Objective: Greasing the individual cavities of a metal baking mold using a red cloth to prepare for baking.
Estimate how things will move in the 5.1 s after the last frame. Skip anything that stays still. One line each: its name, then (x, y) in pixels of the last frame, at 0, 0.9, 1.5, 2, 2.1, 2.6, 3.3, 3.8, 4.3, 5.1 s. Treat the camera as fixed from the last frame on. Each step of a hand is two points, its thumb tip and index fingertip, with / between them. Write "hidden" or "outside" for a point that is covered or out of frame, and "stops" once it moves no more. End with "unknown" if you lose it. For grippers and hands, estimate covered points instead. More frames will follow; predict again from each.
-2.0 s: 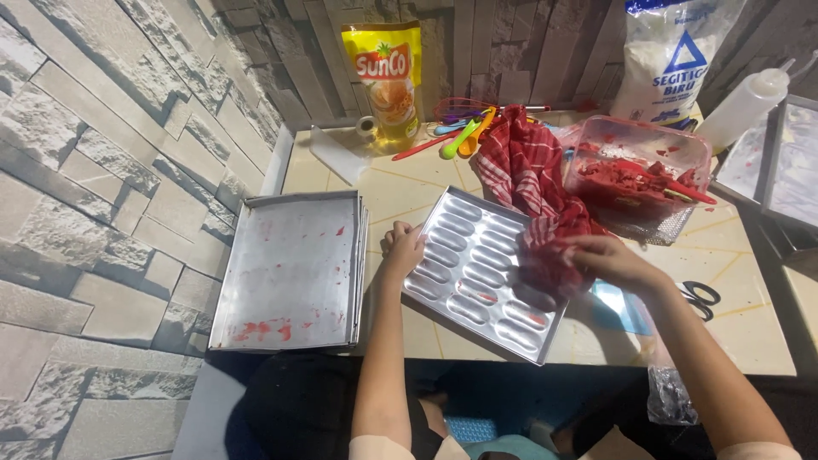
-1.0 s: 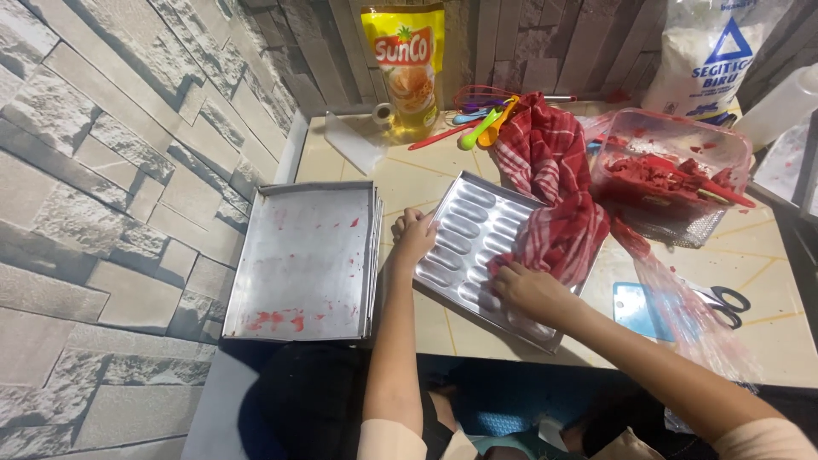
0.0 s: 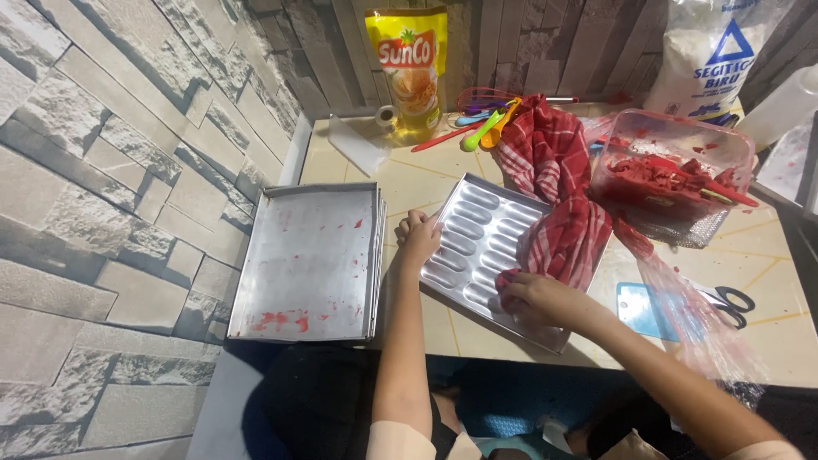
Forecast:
red plaid cloth: (557, 194) (560, 185) (595, 170) (581, 181) (589, 192) (568, 197) (562, 212) (561, 203) (570, 205) (553, 198)
left hand: (441, 228)/(438, 223) (442, 223)/(441, 211) (552, 235)/(576, 186) (585, 221)/(628, 192) (565, 225)/(592, 183) (447, 226)/(438, 222) (445, 220)/(440, 227) stops
right hand: (512, 308)/(504, 298) (554, 288)/(540, 273) (676, 174)/(669, 146) (599, 250)/(594, 200) (621, 232)/(617, 178) (541, 269)/(535, 233) (512, 306)/(501, 296) (498, 259)/(495, 248) (545, 294)/(531, 270) (475, 266)/(469, 254)

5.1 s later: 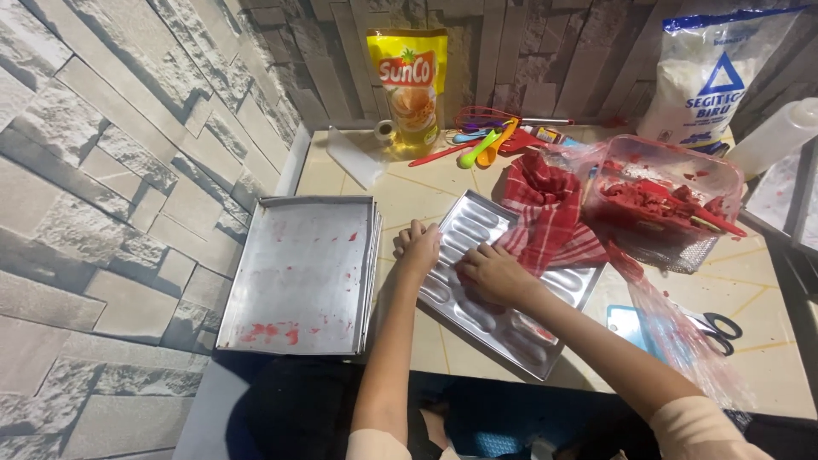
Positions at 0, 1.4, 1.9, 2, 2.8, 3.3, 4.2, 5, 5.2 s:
red plaid cloth: (547, 217) (560, 212) (565, 214) (562, 215) (552, 217) (546, 204) (550, 217) stops
right hand: (469, 282)/(463, 270) (487, 245)/(485, 222) (511, 241)/(510, 236) (501, 238)/(498, 231) (482, 260)/(480, 250) (462, 234)/(463, 230) (465, 264)/(465, 255) (476, 294)/(475, 283) (465, 281)/(463, 271)

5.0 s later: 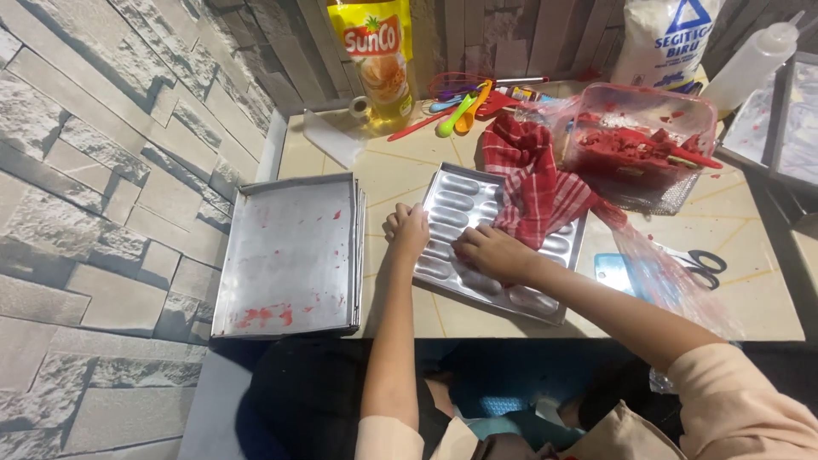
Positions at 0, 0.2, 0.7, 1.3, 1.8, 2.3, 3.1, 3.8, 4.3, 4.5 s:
red plaid cloth: (530, 183) (529, 180) (523, 192) (508, 198) (529, 195) (536, 173) (536, 181) (536, 191) (538, 177) (540, 177)
right hand: (463, 260)/(461, 250) (451, 249)/(448, 239) (454, 280)/(450, 271) (423, 278)/(418, 270) (476, 292)/(466, 288) (485, 222)/(475, 210) (493, 264)/(479, 252) (498, 298)/(487, 292) (485, 243)/(474, 232) (516, 255)/(506, 244)

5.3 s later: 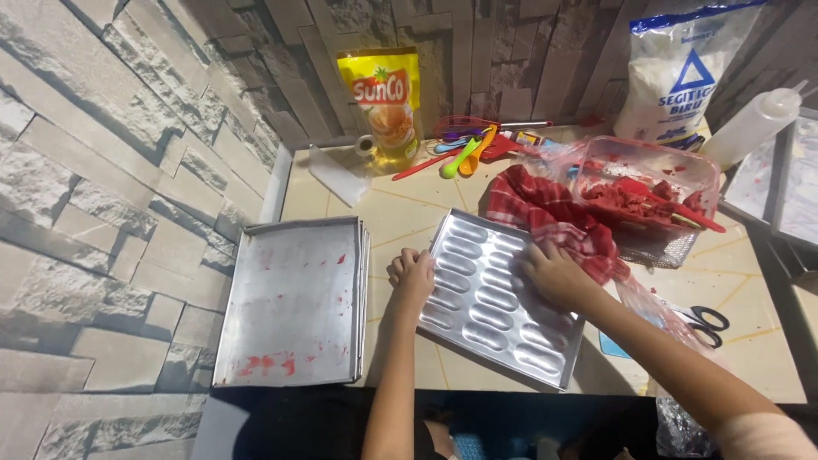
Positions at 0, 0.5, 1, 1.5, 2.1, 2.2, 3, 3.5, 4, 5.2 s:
red plaid cloth: (552, 222) (542, 215) (559, 217) (531, 210) (548, 207) (549, 211) (563, 215) (563, 215) (564, 218) (549, 221)
right hand: (534, 278)/(526, 267) (494, 243)/(489, 238) (542, 253)/(543, 254) (463, 231)/(457, 225) (509, 245)/(507, 242) (526, 251)/(524, 249) (551, 261)/(537, 245) (534, 259)/(527, 247) (543, 281)/(534, 271) (481, 295)/(477, 266)

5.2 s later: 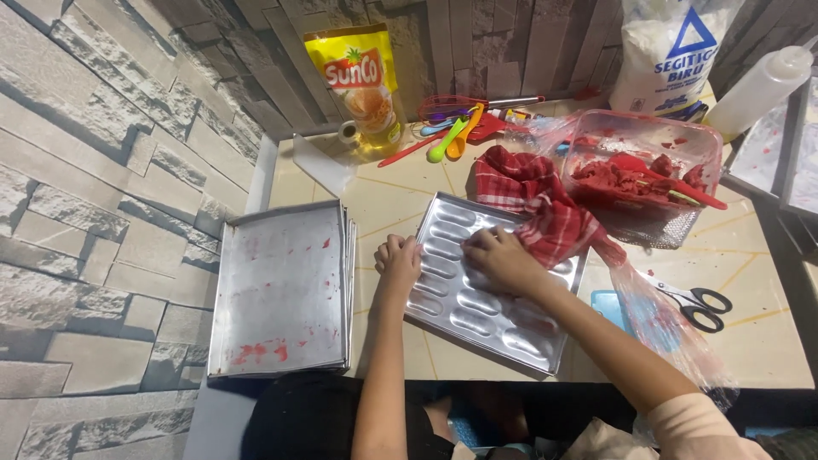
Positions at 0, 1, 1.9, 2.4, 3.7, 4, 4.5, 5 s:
metal baking mold with oval cavities: (493, 281) (491, 280) (465, 289) (464, 290) (489, 304) stops
red plaid cloth: (539, 204) (548, 203) (588, 216) (582, 229) (526, 210) stops
left hand: (419, 249)/(413, 256) (418, 250)/(412, 255) (385, 273)/(397, 265) (476, 221)/(472, 211) (423, 261)/(422, 235) (419, 257)/(419, 235) stops
right hand: (469, 283)/(466, 254) (507, 269)/(503, 255) (629, 212)/(614, 202) (587, 290)/(581, 271) (448, 241)/(445, 231) (433, 229)/(434, 220) (454, 254)/(451, 245) (446, 261)/(439, 252)

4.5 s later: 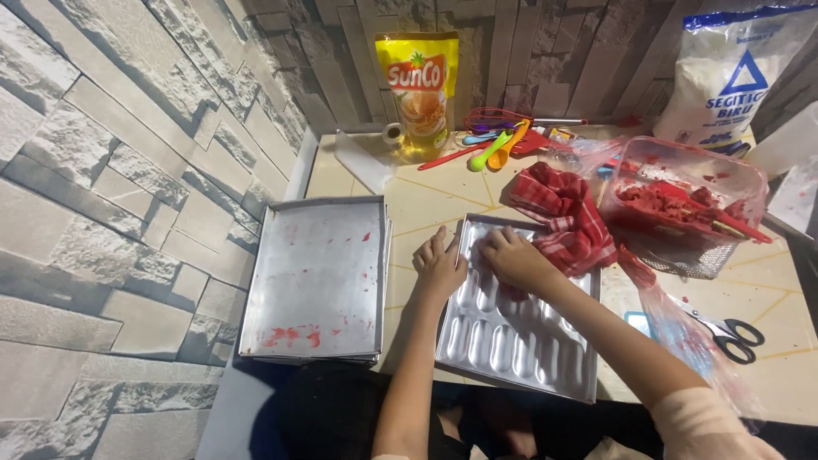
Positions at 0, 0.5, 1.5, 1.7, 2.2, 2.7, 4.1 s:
right hand: (489, 261)/(487, 252) (484, 267)/(476, 258) (506, 251)/(506, 248) (513, 280)/(501, 272) (506, 241)/(505, 235) (502, 270)/(494, 264) (526, 287)/(518, 282)

